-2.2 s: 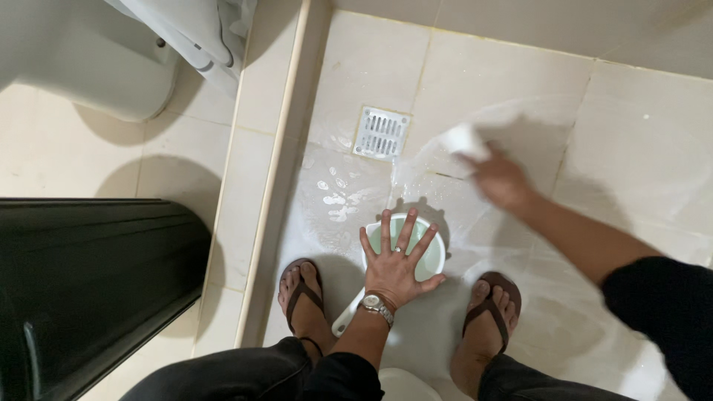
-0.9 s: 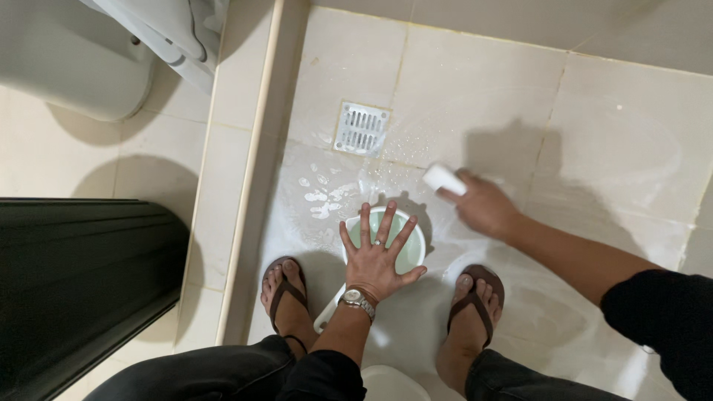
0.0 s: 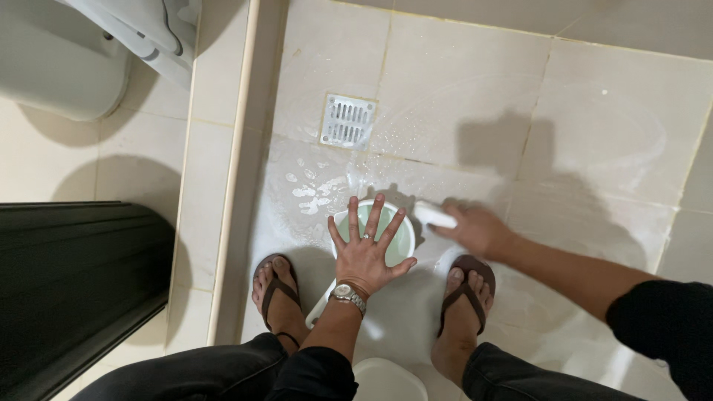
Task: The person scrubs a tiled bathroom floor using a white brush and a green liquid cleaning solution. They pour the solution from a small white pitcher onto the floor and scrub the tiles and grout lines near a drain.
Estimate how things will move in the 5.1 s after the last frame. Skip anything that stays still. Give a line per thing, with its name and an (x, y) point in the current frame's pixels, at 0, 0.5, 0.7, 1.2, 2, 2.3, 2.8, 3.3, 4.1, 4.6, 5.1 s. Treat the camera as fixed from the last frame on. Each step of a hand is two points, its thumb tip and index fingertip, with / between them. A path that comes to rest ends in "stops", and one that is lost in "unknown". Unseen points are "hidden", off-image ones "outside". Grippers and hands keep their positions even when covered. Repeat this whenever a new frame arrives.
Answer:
white scrub brush: (438, 217) (607, 132) (481, 141) (432, 91) (507, 80) (445, 105) (465, 82) (383, 164) (549, 113) (395, 147) (576, 98)
right hand: (455, 230)/(438, 213) (571, 158)/(594, 131) (480, 175)/(474, 147) (435, 123)/(433, 99) (497, 113)/(492, 83) (445, 145)/(437, 115) (465, 114)/(454, 91) (400, 180)/(388, 163) (523, 149)/(536, 118) (406, 166)/(417, 155) (550, 131)/(562, 99)

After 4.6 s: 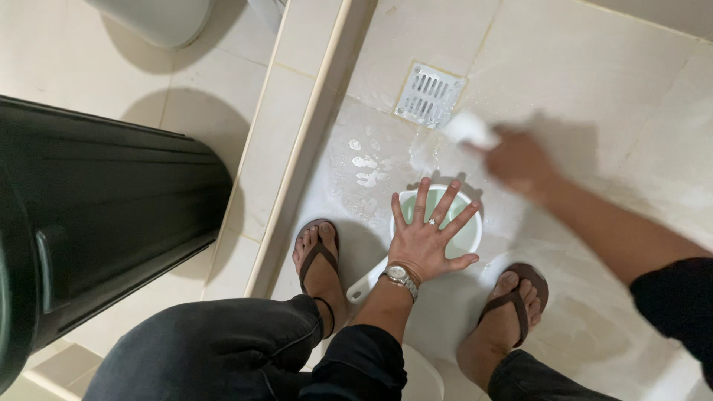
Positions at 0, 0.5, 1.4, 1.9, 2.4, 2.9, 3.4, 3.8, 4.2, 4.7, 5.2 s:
white scrub brush: (472, 133) (706, 115) outside (483, 178) (469, 172) (454, 165) (652, 92) (448, 157) (613, 79) (589, 98) (471, 123)
right hand: (480, 155)/(493, 145) (658, 147)/(686, 113) (700, 145)/outside (498, 203)/(476, 182) unknown

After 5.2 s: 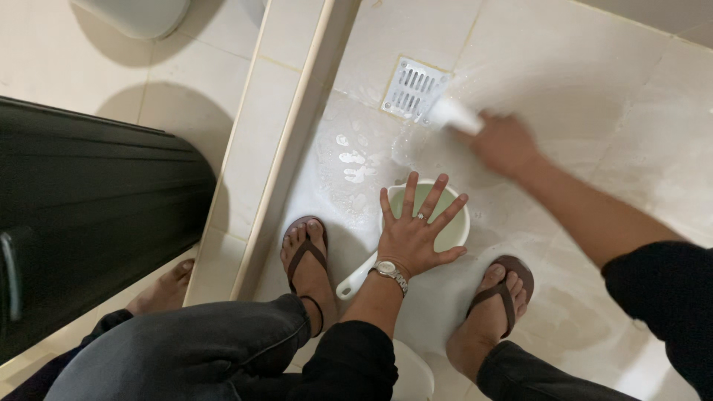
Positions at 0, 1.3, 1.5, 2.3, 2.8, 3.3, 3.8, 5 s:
white scrub brush: (457, 117) (541, 60) (672, 82) (576, 92) (521, 138) (580, 77) (514, 116) (445, 162)
right hand: (475, 145)/(462, 134) (541, 112)/(536, 78) (626, 121)/(647, 81) (566, 134)/(561, 102) (515, 177)/(515, 147) (569, 116)/(563, 89) (511, 159)/(509, 126) (459, 183)/(461, 176)

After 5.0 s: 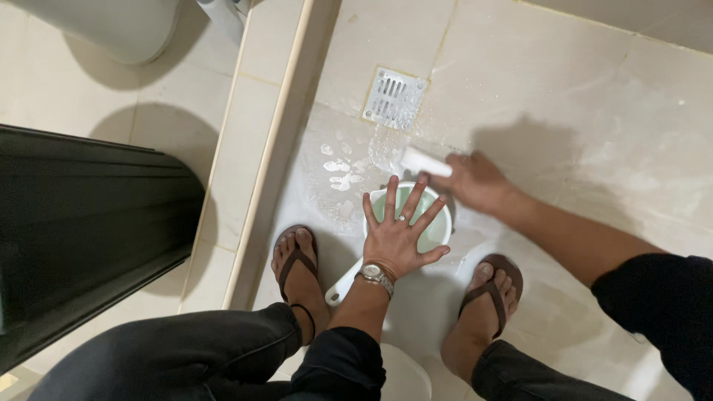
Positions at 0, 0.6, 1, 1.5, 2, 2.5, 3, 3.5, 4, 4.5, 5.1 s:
white scrub brush: (428, 165) (585, 157) (445, 147) (571, 175) (454, 98) (645, 136) (444, 138) (706, 151) (449, 159) (649, 112) (437, 124)
right hand: (442, 185)/(445, 178) (571, 193)/(566, 162) (469, 171)/(440, 161) (575, 210)/(554, 179) (459, 125)/(462, 101) (605, 173)/(627, 137) (453, 156)/(465, 154) (653, 171)/(696, 147) (463, 175)/(452, 166) (612, 147)/(633, 111) (452, 155)/(432, 134)

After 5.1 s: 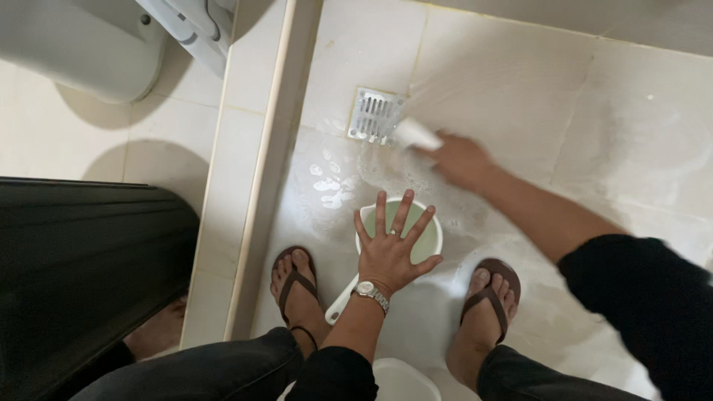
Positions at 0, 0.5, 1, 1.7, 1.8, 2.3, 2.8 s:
white scrub brush: (419, 137) (540, 71) (582, 94) (587, 88) (682, 103) (451, 173) (565, 94)
right hand: (436, 166)/(415, 147) (526, 108)/(528, 77) (544, 134)/(569, 99) (561, 130)/(580, 112) (634, 134)/(654, 101) (455, 189)/(456, 191) (544, 129)/(551, 101)

